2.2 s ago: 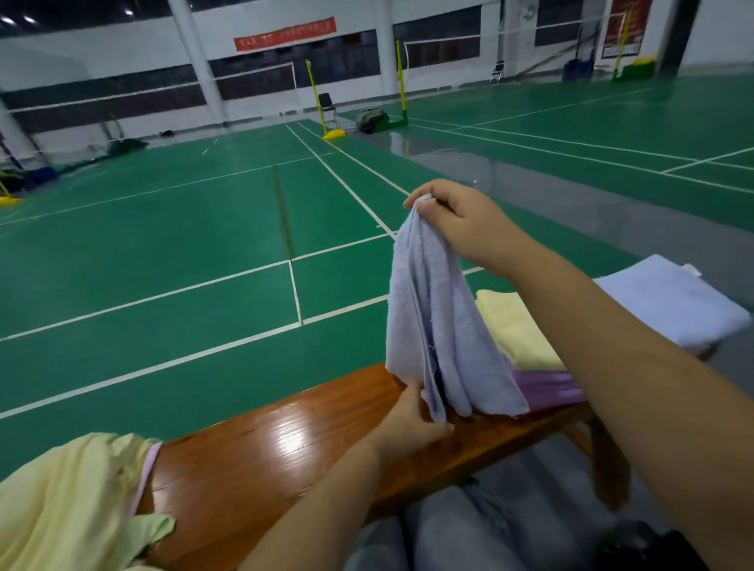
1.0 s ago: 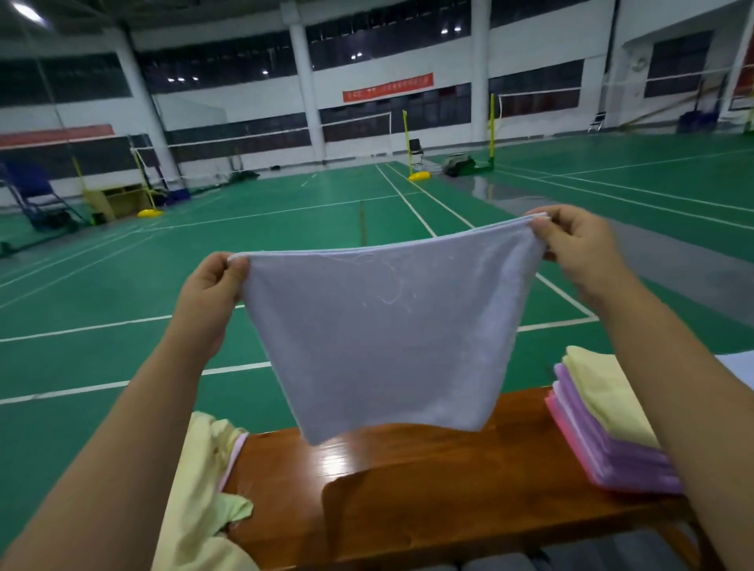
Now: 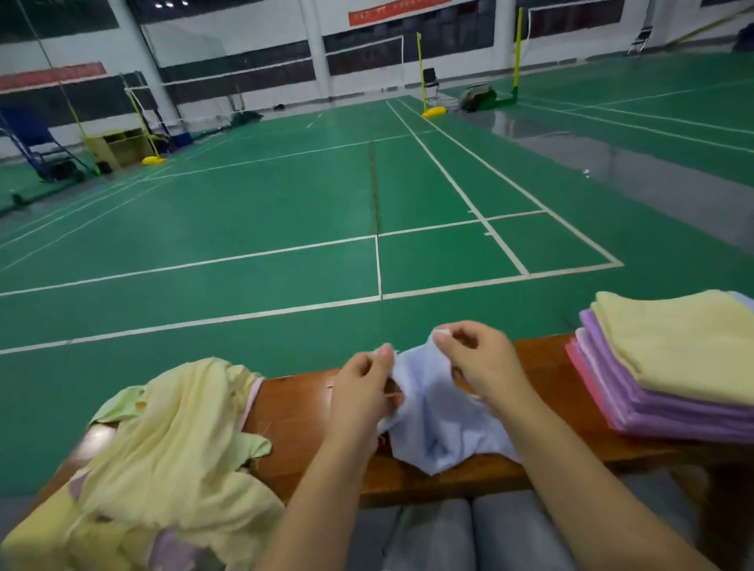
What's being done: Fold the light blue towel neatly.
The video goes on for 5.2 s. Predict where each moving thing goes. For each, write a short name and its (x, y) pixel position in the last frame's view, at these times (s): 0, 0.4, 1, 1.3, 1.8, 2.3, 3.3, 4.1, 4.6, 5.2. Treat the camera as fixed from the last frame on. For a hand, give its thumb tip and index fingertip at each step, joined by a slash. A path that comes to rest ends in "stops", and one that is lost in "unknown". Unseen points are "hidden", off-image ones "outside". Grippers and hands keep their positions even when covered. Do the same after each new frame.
light blue towel: (438, 414) (432, 431) (438, 432) (433, 414) (447, 396) (450, 344) (445, 320) (451, 436) (440, 420) (441, 420)
left hand: (388, 347)/(395, 371) (418, 378)/(428, 392) (427, 416)/(439, 380) (405, 410)/(374, 360) (382, 360)/(383, 357) (360, 269)/(367, 267) (366, 321)/(373, 315) (399, 435)/(398, 431) (386, 377)/(389, 380) (376, 397)/(356, 409)
right hand: (437, 334)/(433, 337) (418, 371)/(410, 365) (437, 376)/(419, 358) (445, 367)/(429, 360) (494, 323)/(478, 318) (519, 235)/(499, 234) (525, 289)/(505, 282) (509, 412)/(493, 412) (464, 359)/(459, 360) (481, 387)/(504, 380)

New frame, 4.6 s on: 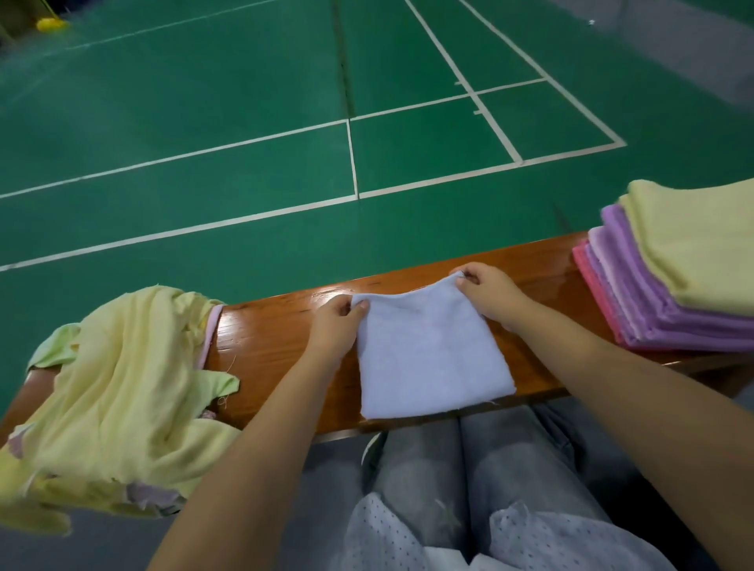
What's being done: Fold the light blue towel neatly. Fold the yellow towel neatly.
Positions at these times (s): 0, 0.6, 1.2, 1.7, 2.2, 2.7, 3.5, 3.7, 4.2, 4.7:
light blue towel: (429, 351) (431, 364) (461, 422) outside outside outside outside stops
yellow towel: (130, 383) (130, 383) (130, 383) (130, 383) (130, 383) (130, 383) (130, 383) (130, 383) (124, 403) (128, 432)
left hand: (363, 301)/(367, 303) (353, 326)/(331, 337) (391, 343)/(386, 348) (491, 282)/(492, 289) (701, 178)/(696, 183) (678, 222)/(683, 230) (439, 337)/(442, 340) (309, 388)/(315, 395) (139, 434)/(135, 439) (94, 393)/(77, 414)
right hand: (456, 275)/(449, 276) (475, 307)/(501, 296) (471, 333)/(474, 325) (648, 259)/(647, 257) outside outside (528, 299)/(530, 281) (387, 360)/(391, 346) (246, 422)/(248, 409) (152, 430)/(159, 385)

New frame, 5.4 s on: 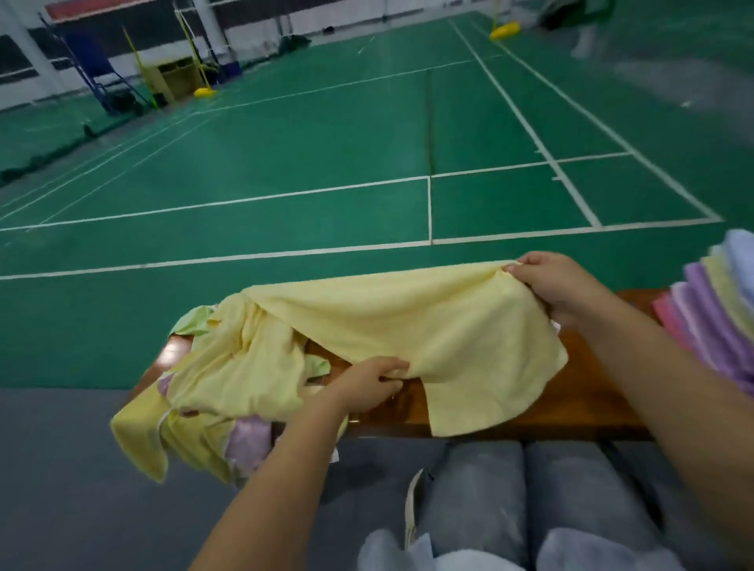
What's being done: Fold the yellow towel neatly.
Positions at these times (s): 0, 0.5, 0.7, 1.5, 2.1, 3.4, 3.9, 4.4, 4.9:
yellow towel: (430, 330) (491, 349) (497, 344) (561, 318) (547, 338) (515, 363) (526, 357) (533, 349) (535, 348)
left hand: (403, 380)/(409, 360) (425, 371)/(436, 371) (438, 366)/(435, 357) (466, 368)/(491, 354) (516, 368)/(503, 376) (433, 373)/(421, 401) (475, 352)/(478, 376) (536, 381)/(537, 355) (579, 422)/(572, 376)
right hand: (502, 265)/(505, 275) (469, 443)/(455, 399) (476, 393)/(474, 395) (654, 249)/(642, 251) (627, 269)/(627, 277) (556, 364)/(542, 350) (552, 363)/(567, 346) (552, 365)/(553, 359) (565, 375)/(571, 366)

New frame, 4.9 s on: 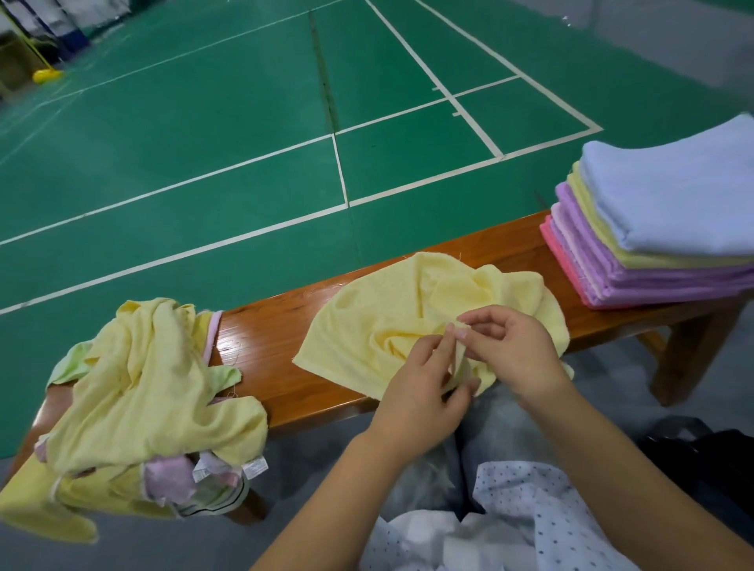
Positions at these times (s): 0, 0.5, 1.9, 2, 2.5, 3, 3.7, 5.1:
yellow towel: (424, 308) (459, 319) (397, 360) (396, 359) (401, 359) (400, 356) (405, 346) (340, 203)
left hand: (473, 372)/(464, 326) (434, 320)/(420, 316) (334, 344)/(326, 344) (332, 342)/(325, 346) (395, 351)/(394, 339) (397, 409)/(394, 391) (262, 339)/(272, 328) (177, 171)/(165, 170)
right hand: (456, 328)/(459, 317) (549, 318)/(542, 308) (469, 333)/(461, 334) (470, 334)/(463, 334) (462, 337)/(454, 331) (457, 347)/(448, 339) (485, 282)/(476, 280) outside

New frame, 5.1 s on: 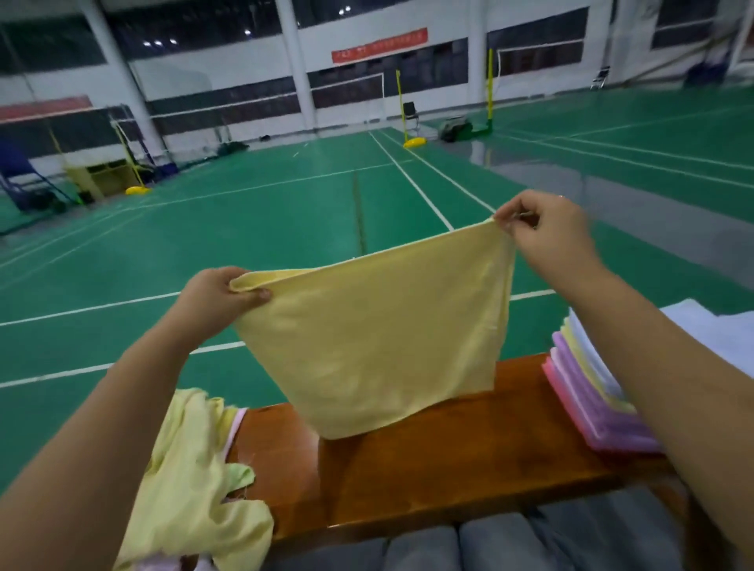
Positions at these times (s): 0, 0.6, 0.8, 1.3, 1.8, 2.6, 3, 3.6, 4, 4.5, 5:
yellow towel: (383, 330) (389, 325) (375, 336) (374, 328) (395, 404) (409, 461) (410, 454) (401, 446) (412, 365) (398, 332) (390, 348)
left hand: (271, 293)/(263, 292) (245, 278)/(222, 281) (246, 282)/(217, 279) (214, 266)/(227, 268) (308, 342)/(308, 356) (402, 402)/(411, 418) (402, 429)/(418, 410) (388, 412)/(393, 404) (350, 298)/(341, 293) (328, 232)/(322, 234) (325, 256)/(318, 260)
right hand: (513, 221)/(493, 218) (517, 198)/(503, 192) (510, 208)/(501, 203) (518, 204)/(520, 193) (464, 311)/(469, 303) (405, 395)/(397, 384) (418, 402)/(409, 388) (449, 395)/(443, 379) (468, 279)/(464, 262) (474, 226)/(453, 211) (460, 243)/(454, 233)

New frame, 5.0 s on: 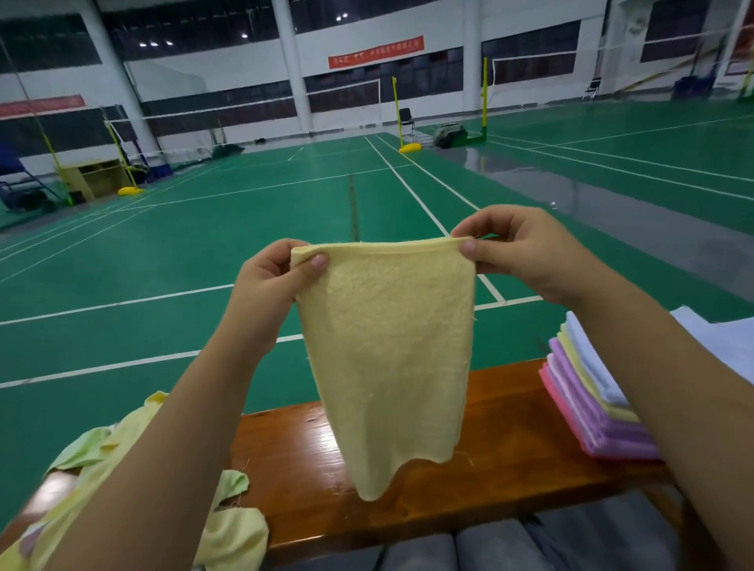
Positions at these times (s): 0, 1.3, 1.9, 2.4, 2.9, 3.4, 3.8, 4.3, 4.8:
yellow towel: (391, 353) (410, 473) (407, 467) (409, 465) (439, 444) (606, 360) (699, 330) (686, 360) (642, 361)
left hand: (326, 260)/(320, 264) (360, 436)/(364, 437) (363, 469)/(337, 474) (378, 464)/(369, 469) (394, 438)/(392, 442) (527, 356)/(526, 348) (612, 331)/(612, 317) (598, 357)/(576, 347) (362, 459)/(361, 453)
right hand: (462, 249)/(456, 239) (457, 415)/(447, 406) (450, 445)/(471, 428) (442, 453)/(455, 459) (467, 408)/(466, 403) (639, 322)/(623, 323) (734, 304)/(731, 305) (725, 334)/(751, 309) (436, 426)/(434, 406)

